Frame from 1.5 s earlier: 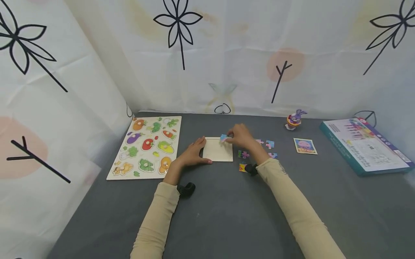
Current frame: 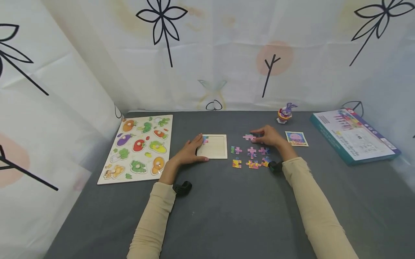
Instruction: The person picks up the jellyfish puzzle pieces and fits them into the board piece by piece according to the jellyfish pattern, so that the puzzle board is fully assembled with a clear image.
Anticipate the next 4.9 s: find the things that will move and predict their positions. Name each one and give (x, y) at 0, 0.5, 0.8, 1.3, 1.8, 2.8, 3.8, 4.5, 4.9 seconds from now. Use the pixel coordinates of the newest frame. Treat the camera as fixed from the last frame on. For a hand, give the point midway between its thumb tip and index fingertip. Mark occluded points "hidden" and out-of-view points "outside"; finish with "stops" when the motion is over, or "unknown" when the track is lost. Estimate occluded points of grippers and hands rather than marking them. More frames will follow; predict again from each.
pink jellyfish head puzzle piece: (248, 137) (248, 137) (239, 130) (213, 140) stops
blue corner puzzle piece: (262, 139) (262, 139) (262, 139) (262, 139) (262, 139) (262, 139) (263, 139) (248, 135) (223, 139)
right hand: (252, 136) (251, 137) (241, 131) (214, 139) (212, 140) (213, 138) (265, 138) (250, 135) (222, 139)

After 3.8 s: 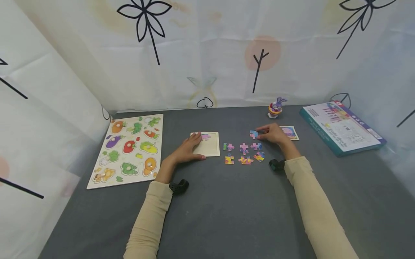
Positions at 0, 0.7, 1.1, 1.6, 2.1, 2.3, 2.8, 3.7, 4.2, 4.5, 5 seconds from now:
blue corner puzzle piece: (254, 135) (240, 132) (215, 137) stops
green and pink edge puzzle piece: (228, 147) (228, 147) (228, 147) (228, 147) (228, 147) (228, 147) (228, 146) (197, 143) stops
right hand: (256, 134) (242, 132) (214, 136) (209, 137) (210, 138) (216, 137) (229, 147) (196, 144) (193, 144) (196, 141) (242, 142)

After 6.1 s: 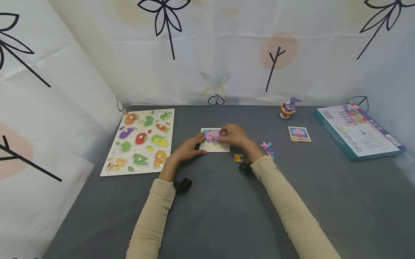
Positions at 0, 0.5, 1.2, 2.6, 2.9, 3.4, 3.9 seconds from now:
pink and blue edge puzzle piece: (267, 145) (267, 145) (267, 145) (223, 140) stops
right hand: (218, 138) (212, 139) (270, 144) (219, 141) (219, 140) (219, 139) (237, 156)

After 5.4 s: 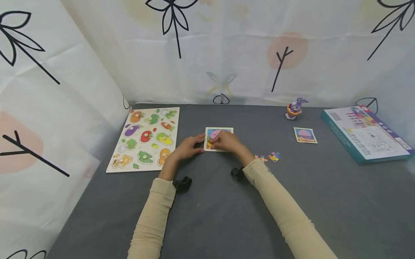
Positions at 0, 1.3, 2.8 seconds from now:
orange and pink edge puzzle piece: (261, 158) (258, 156) (219, 146)
right hand: (209, 145) (260, 155) (253, 143)

